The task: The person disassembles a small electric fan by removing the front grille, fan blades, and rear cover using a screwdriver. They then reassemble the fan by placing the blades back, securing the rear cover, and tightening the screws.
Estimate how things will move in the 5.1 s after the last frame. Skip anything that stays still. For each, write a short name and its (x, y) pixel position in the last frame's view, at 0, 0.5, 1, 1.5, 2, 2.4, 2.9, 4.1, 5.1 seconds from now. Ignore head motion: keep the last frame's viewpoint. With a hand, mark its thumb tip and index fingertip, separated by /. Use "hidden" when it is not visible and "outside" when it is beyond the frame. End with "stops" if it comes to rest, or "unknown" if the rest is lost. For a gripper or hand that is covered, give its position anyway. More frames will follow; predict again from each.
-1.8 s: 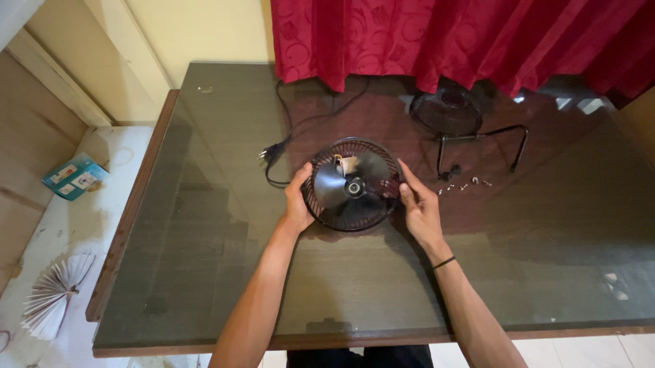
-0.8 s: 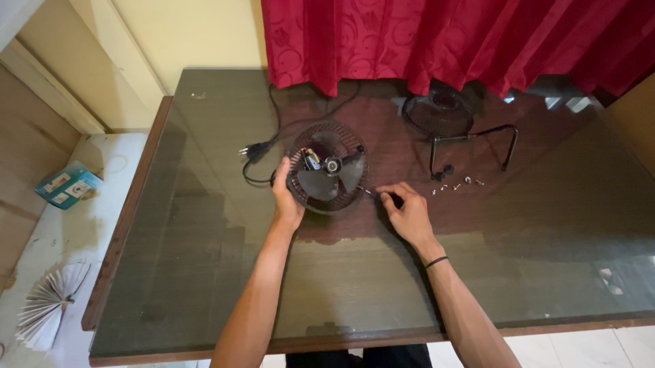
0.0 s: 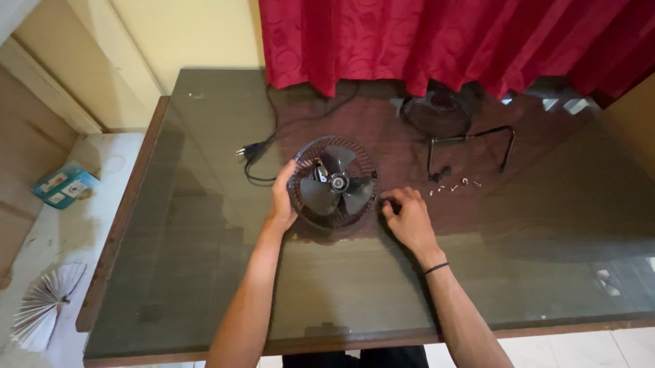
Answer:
round black front grille: (435, 113) (435, 113) (435, 113) (435, 113) (435, 113) (435, 113) (447, 120) (449, 109) (328, 151)
left hand: (290, 164)/(310, 163) (290, 166)/(308, 163) (294, 161)/(305, 171) (296, 160)/(303, 156) (292, 162)/(300, 155) (330, 176)/(323, 159) (449, 119)/(427, 104) (459, 96)/(437, 83) (295, 149)/(282, 133)
right hand: (387, 205)/(385, 197) (384, 208)/(383, 198) (394, 197)/(391, 185) (384, 194)/(386, 179) (382, 197)/(382, 187) (390, 207)/(390, 200) (475, 123)/(479, 112) (487, 113)/(491, 105) (373, 193)/(388, 160)

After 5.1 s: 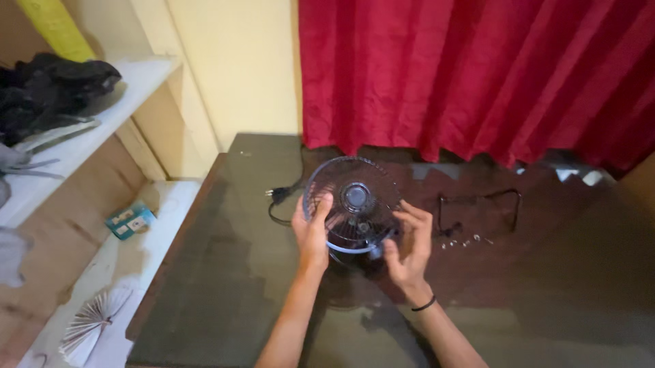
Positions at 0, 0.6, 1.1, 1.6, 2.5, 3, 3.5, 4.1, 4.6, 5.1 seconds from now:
round black front grille: (354, 203) (368, 231) (372, 230) (368, 232) (366, 241) (372, 238) (361, 227) (363, 228) (368, 229) (367, 233)
left hand: (327, 198)/(318, 186) (317, 213)/(331, 217) (326, 215)/(334, 221) (326, 212)/(333, 203) (326, 214)/(330, 217) (356, 232)/(344, 207) (348, 226)/(327, 205) (347, 230)/(328, 204) (355, 231)/(334, 202) (338, 223)/(330, 209)
right hand: (386, 237)/(400, 212) (408, 228)/(407, 210) (410, 219)/(407, 210) (406, 223)/(406, 224) (402, 221)/(403, 221) (431, 217)/(417, 216) (388, 228)/(396, 208) (390, 227)/(401, 208) (385, 235)/(403, 202) (364, 250)/(404, 209)

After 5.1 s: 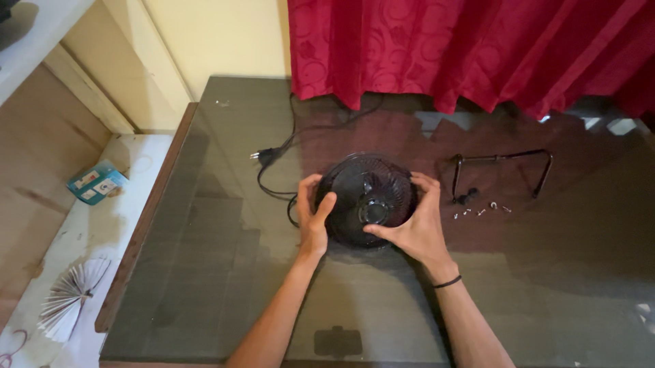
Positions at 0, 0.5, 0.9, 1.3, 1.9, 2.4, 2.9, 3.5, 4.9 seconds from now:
round black front grille: (369, 203) (366, 200) (366, 202) (369, 205) (369, 206) (369, 207) (369, 207) (376, 215) (377, 217)
small silver screw: (455, 216) (455, 216) (455, 216) (455, 216) (455, 216) (455, 216) (455, 216) hidden (424, 185)
left hand: (335, 195)/(324, 176) (331, 194)/(317, 180) (331, 193)/(318, 180) (351, 204)/(325, 166) (349, 203)/(332, 169) (349, 203)/(336, 169) (352, 204)/(336, 171) (361, 209)/(345, 174) (364, 214)/(348, 177)
right hand: (367, 226)/(417, 175) (363, 216)/(420, 186) (369, 217)/(418, 171) (369, 217)/(417, 173) (371, 218)/(416, 175) (371, 218)/(416, 178) (403, 216)/(428, 183) (460, 220)/(465, 214) (429, 190)/(432, 183)

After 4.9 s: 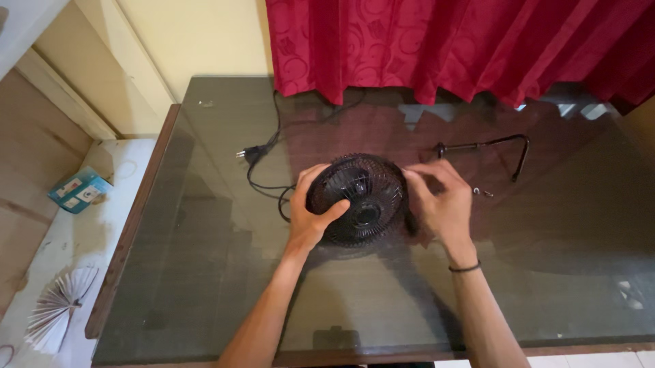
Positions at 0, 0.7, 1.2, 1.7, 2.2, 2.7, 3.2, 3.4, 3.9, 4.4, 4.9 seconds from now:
black fan body with blades and power cord: (356, 200) (354, 200) (356, 201) (356, 204) (367, 210) (364, 218) stops
round black front grille: (360, 205) (358, 208) (360, 209) (360, 212) (370, 215) (366, 223) stops
small silver screw: (403, 171) (362, 161) (362, 163) (361, 163) (357, 164) (349, 170) (353, 169) (353, 171) (353, 172) (348, 174) (348, 173)
left hand: (348, 203)/(330, 168) (350, 207)/(331, 168) (352, 208)/(335, 169) (352, 209)/(336, 171) (358, 210)/(335, 174) (358, 218)/(341, 170) (355, 219)/(345, 171) (355, 219)/(343, 171) (355, 220)/(342, 174) (354, 219)/(340, 174) (349, 216)/(341, 178)
right hand: (409, 176)/(412, 169) (368, 164)/(371, 155) (369, 167)/(371, 159) (369, 166)/(370, 154) (368, 163)/(367, 157) (358, 168)/(355, 161) (362, 171)/(362, 164) (364, 170)/(363, 162) (365, 174)/(363, 168) stops

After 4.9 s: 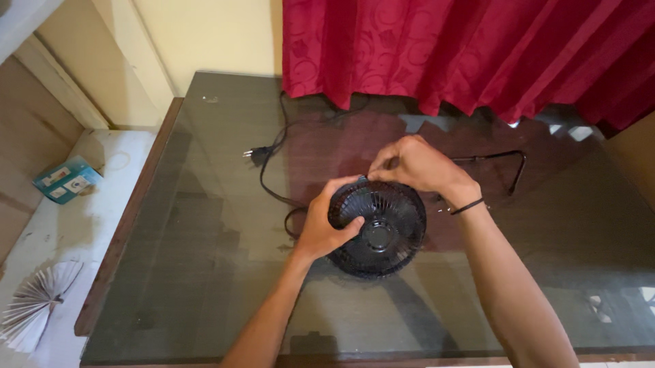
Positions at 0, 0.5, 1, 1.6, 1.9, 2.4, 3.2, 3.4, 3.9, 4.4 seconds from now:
left hand: (362, 219)/(355, 181) (364, 220)/(359, 187) (362, 218)/(352, 188) (361, 220)/(355, 192) (363, 226)/(355, 195) (366, 224)/(355, 194) (364, 228)/(362, 185) (362, 227)/(360, 190) (362, 228)/(359, 188) (363, 232)/(365, 191)
right hand: (374, 178)/(372, 171) (376, 181)/(375, 172) (405, 205)/(416, 184) (403, 223)/(410, 195) (403, 225)/(414, 193) (403, 222)/(412, 195) (400, 217)/(404, 193) (399, 216)/(403, 193) (400, 219)/(404, 195) (393, 188)/(390, 181)

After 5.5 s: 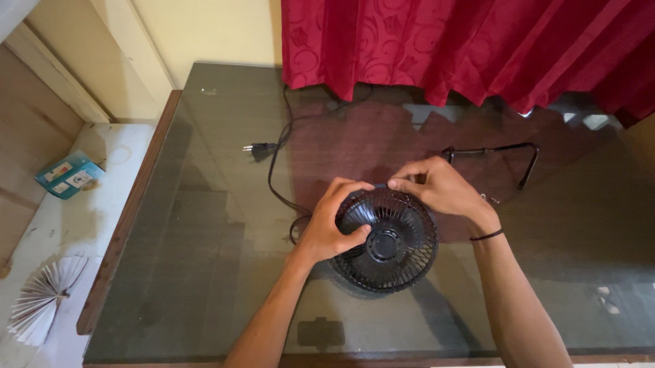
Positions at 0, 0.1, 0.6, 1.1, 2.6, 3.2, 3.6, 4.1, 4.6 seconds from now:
black-handled screwdriver: hidden hidden hidden hidden hidden hidden (432, 199) (412, 211) (404, 211)
right hand: (391, 186)/(391, 183) (391, 186)/(391, 184) (393, 187)/(391, 185) (393, 186)/(391, 186) (403, 178)/(403, 180) (426, 220)/(424, 199) (430, 208)/(434, 189) (402, 216)/(405, 201) (388, 213)/(389, 195)

